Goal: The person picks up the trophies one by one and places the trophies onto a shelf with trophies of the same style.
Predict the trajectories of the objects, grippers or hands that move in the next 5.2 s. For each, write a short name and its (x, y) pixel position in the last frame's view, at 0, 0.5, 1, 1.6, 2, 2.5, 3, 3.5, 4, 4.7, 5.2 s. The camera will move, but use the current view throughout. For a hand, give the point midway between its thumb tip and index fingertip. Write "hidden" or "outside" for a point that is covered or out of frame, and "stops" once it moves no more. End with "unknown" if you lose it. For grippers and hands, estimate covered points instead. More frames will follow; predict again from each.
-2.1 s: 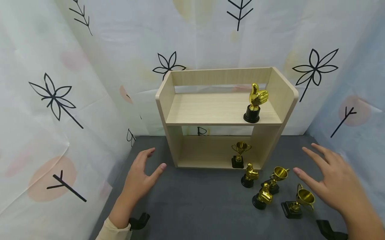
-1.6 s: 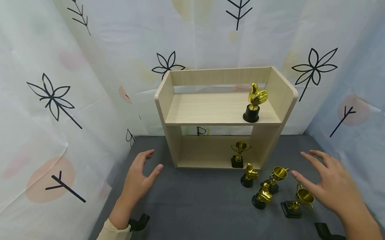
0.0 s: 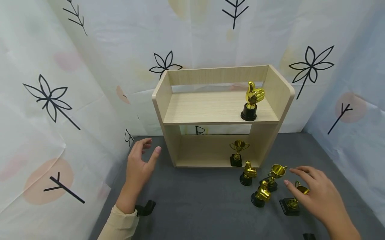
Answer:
left hand: (154, 144) (157, 139) (159, 134) (159, 126) (161, 122) (163, 119) (165, 116) stops
right hand: (287, 178) (288, 183) (293, 188) (293, 190) (294, 189) (296, 189) (297, 191) (299, 191) (301, 192) stops

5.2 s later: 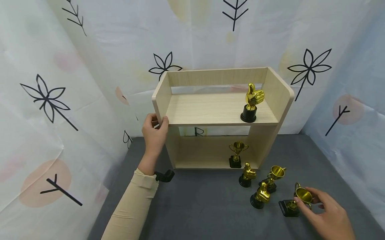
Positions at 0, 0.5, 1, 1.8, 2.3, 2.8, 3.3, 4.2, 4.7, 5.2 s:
gold cup trophy with black square base: (297, 201) (297, 200) (298, 198) (300, 194) (300, 191) (302, 190) (303, 189) (304, 187) (299, 185) (294, 182)
right hand: (302, 195) (303, 194) (304, 192) (305, 188) (308, 184) (311, 182) (314, 180) (315, 177) (308, 174) (301, 173)

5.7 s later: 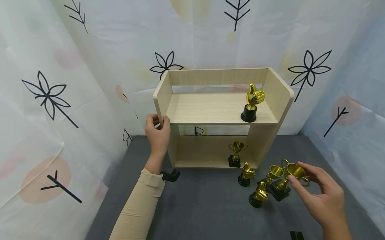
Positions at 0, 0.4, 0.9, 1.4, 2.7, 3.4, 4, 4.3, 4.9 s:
gold cup trophy with black square base: (287, 180) (284, 178) (281, 177) (277, 175) (265, 173) (259, 172) (253, 172) (250, 173) (246, 175)
right hand: (295, 172) (291, 170) (288, 170) (284, 169) (268, 166) (263, 165) (255, 164) (252, 165) (247, 167)

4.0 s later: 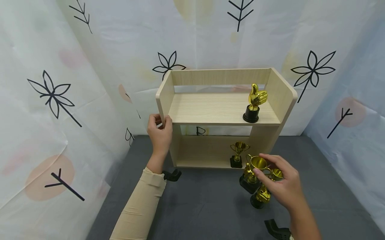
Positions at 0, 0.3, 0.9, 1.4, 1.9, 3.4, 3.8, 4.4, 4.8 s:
gold cup trophy with black square base: (254, 173) (252, 173) (247, 175) (243, 176) (240, 176) (232, 177) (229, 177) (227, 175) (226, 174)
right hand: (257, 165) (254, 166) (249, 168) (244, 168) (241, 169) (232, 170) (229, 170) (226, 169) (225, 167)

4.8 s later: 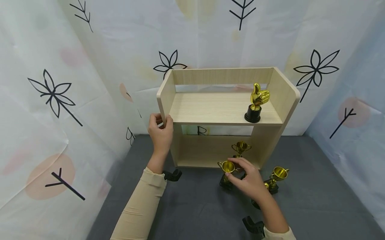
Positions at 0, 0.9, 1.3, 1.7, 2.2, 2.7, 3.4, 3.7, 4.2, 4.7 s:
gold cup trophy with black square base: (227, 174) (223, 169) (222, 167) (220, 166) (218, 165) (217, 162) (217, 160) stops
right hand: (227, 168) (222, 163) (221, 161) (218, 160) (217, 159) (216, 156) (216, 153) stops

